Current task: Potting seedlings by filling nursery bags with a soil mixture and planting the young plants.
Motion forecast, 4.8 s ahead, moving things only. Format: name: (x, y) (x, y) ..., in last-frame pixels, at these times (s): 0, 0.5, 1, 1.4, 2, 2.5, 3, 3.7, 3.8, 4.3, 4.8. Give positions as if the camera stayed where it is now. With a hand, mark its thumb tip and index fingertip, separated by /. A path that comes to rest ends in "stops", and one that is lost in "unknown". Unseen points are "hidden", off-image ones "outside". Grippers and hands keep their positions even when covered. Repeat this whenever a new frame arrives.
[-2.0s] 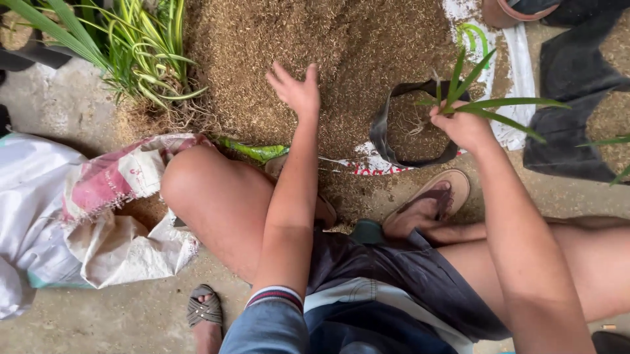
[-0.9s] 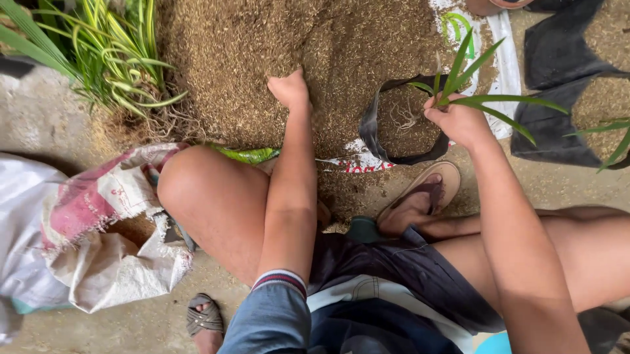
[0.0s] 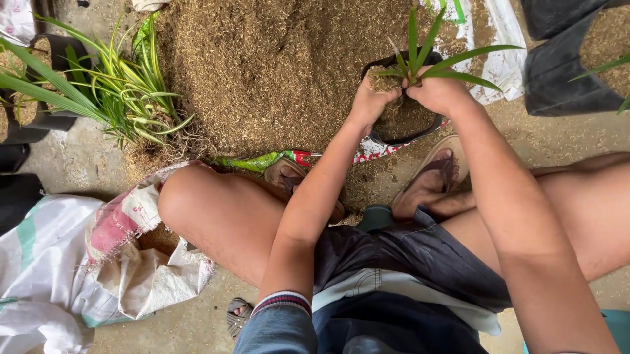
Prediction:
left hand: (400, 94)/(392, 74) (394, 102)/(391, 78) (389, 103)/(388, 84) (395, 100)/(392, 82) (395, 90)/(405, 62) (312, 67)/(271, 67) (321, 94)/(291, 99) (330, 74)/(312, 61) (344, 74)/(331, 54) (400, 105)/(384, 71) (403, 116)/(393, 90)
right hand: (406, 90)/(405, 91) (408, 88)/(407, 89) (407, 91)/(407, 88) (406, 94)/(406, 91) (410, 96)/(409, 90) (406, 95)/(407, 95) (410, 95)/(417, 99) (404, 99)/(404, 98) (405, 96)/(406, 95) (407, 89)/(408, 90) (408, 78)/(406, 82)

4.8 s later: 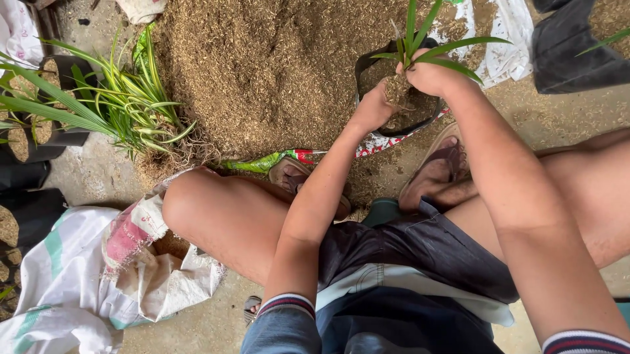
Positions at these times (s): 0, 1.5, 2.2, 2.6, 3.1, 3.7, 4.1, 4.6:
green seedling with long narrow leaves: (411, 59) (396, 55) (416, 63) (390, 75) (394, 77) (421, 56) (430, 66) (409, 74)
left hand: (400, 109)/(388, 82) (397, 74)/(395, 74) (397, 77)/(404, 77) (389, 83)/(388, 86) (393, 83)/(392, 91) (396, 85)/(391, 91) (334, 58)/(341, 39) (291, 74)/(262, 98)
right hand: (401, 70)/(399, 73) (404, 113)/(404, 123) (408, 101)/(407, 104) (402, 99)/(400, 106) (395, 81)/(387, 74) (397, 88)/(408, 88) (397, 88)/(394, 83) (395, 92)/(391, 92)

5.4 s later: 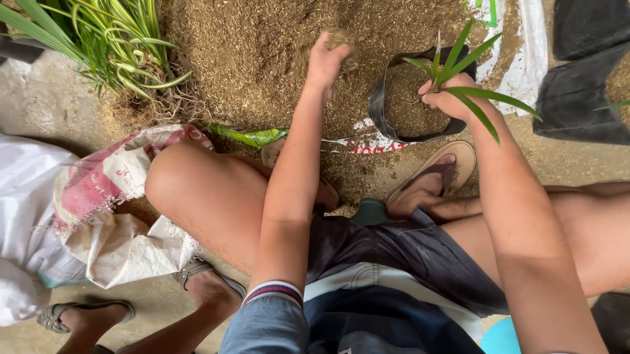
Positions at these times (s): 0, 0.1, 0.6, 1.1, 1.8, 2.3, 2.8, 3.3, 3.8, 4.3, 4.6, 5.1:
green seedling with long narrow leaves: (441, 83) (440, 83) (442, 81) (440, 78) (448, 74) (450, 71) (448, 64) (449, 65) (449, 65) stops
left hand: (354, 49)/(349, 38) (372, 56)/(372, 41) (397, 88)/(422, 64) (420, 86)/(436, 53) (350, 52)/(325, 80) (331, 40)/(313, 41) (416, 79)/(419, 55) (433, 97)/(425, 65) (411, 89)/(421, 63) (414, 91)/(425, 78) (390, 114)/(387, 112) (414, 129)/(419, 130)
right hand: (425, 98)/(420, 96) (425, 97)/(419, 96) (430, 100)/(429, 96) (429, 95)/(428, 86) (429, 90)/(429, 89) (434, 87)/(441, 94) (429, 84)/(425, 88) (448, 86)/(443, 95) (443, 86)/(443, 87) (444, 84)/(440, 91) (433, 82)/(434, 90) (434, 78)/(438, 89)

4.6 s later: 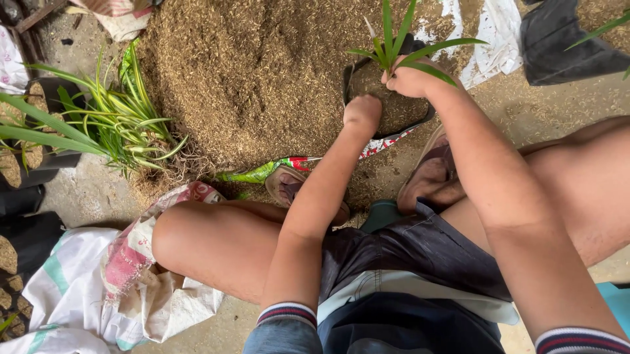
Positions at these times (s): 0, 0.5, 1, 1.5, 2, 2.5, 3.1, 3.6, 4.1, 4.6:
green seedling with long narrow leaves: (393, 64) (392, 60) (390, 68) (382, 70) (380, 79) (392, 79) (401, 69) (399, 73) (393, 78) (399, 74)
left hand: (365, 120)/(363, 119) (392, 127)/(399, 126) (378, 98)/(385, 86) (397, 81)/(385, 85) (387, 84)/(383, 93) (395, 91)/(387, 92) (366, 105)/(375, 89) (366, 80)/(395, 62) (288, 100)/(273, 104) (313, 88)/(280, 104)
right hand: (387, 82)/(391, 89) (387, 78)/(394, 87) (385, 85)/(394, 89) (407, 91)/(401, 94) (396, 92)/(399, 90) (389, 101)/(397, 96) (390, 91)/(390, 96) (394, 94)/(387, 92) (382, 94)/(392, 99) (385, 94)/(386, 92)

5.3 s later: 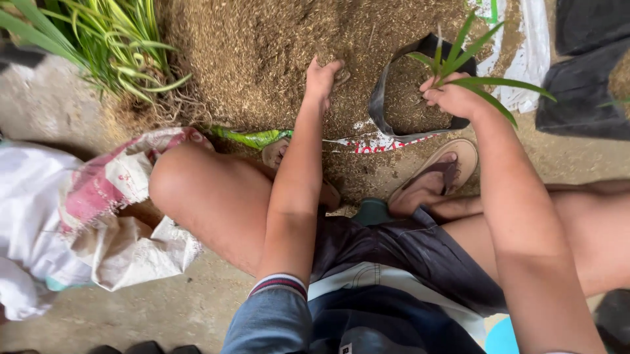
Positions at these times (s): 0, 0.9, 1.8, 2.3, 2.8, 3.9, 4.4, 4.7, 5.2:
green seedling with long narrow leaves: (443, 78) (441, 71) (441, 71) (442, 69) (445, 69) (472, 70) (460, 69) (445, 68) (420, 69)
left hand: (342, 63)/(337, 56) (412, 88)/(426, 74) (393, 78)/(412, 59) (412, 91)/(429, 69) (441, 79)/(425, 45) (429, 87)/(431, 85) (442, 87)/(438, 81) (437, 83)/(437, 77) (429, 81)/(423, 85)
right hand: (425, 94)/(419, 92) (433, 88)/(427, 94) (428, 84)/(426, 85) (433, 87)/(432, 96) (435, 82)/(439, 96) outside outside outside (448, 71)/(463, 37)

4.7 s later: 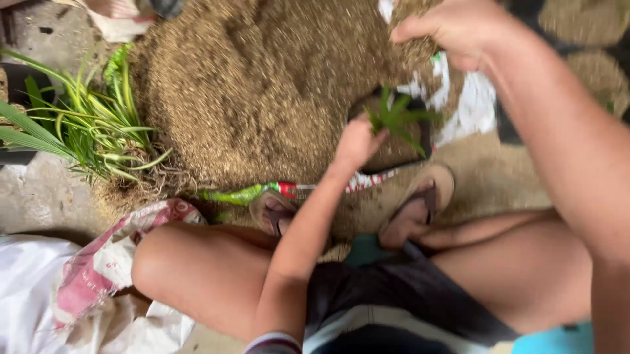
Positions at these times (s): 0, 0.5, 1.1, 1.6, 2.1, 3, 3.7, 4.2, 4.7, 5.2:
green seedling with long narrow leaves: (390, 118) (369, 121) (375, 122) (377, 121) (379, 121) (381, 123) (386, 125) (397, 124) (395, 130) (395, 131)
left hand: (386, 131)/(385, 126) (379, 130)/(375, 134) (381, 133)/(380, 136) (383, 134)/(382, 132) (386, 134)/(384, 133) (390, 135)/(380, 129) (387, 136)/(388, 135) (356, 153)/(353, 155) (354, 138)/(379, 116) (355, 164)/(356, 166)
right hand: (394, 37)/(402, 31) (390, 124)/(398, 92) (408, 128)/(393, 106) (391, 127)/(389, 137) (396, 122)/(393, 136) (381, 148)/(377, 148) (412, 142)/(402, 140) (386, 138)/(384, 137) (386, 145)/(385, 144) (378, 142)/(388, 143)

